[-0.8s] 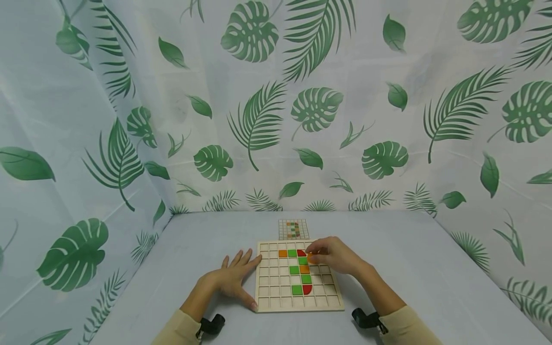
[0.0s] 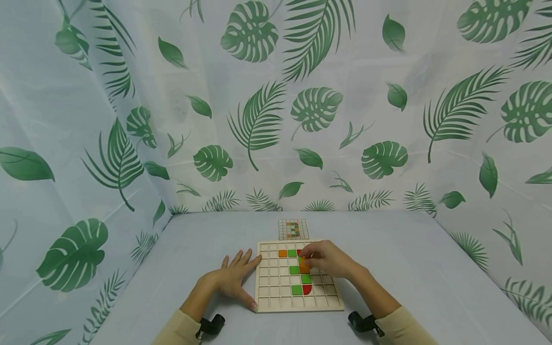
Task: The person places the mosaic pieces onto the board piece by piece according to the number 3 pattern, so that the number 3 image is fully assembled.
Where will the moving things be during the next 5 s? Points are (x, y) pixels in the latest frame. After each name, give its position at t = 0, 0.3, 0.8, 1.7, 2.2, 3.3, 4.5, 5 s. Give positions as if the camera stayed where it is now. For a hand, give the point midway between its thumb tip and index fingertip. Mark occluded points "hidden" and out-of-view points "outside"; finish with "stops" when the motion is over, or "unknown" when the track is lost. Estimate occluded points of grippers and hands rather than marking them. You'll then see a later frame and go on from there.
orange square mosaic tile: (306, 263) (305, 263) (301, 267) (294, 275) (289, 280) (286, 287) stops
right hand: (310, 259) (309, 260) (306, 263) (300, 272) (296, 277) (292, 284) (294, 289) (293, 291)

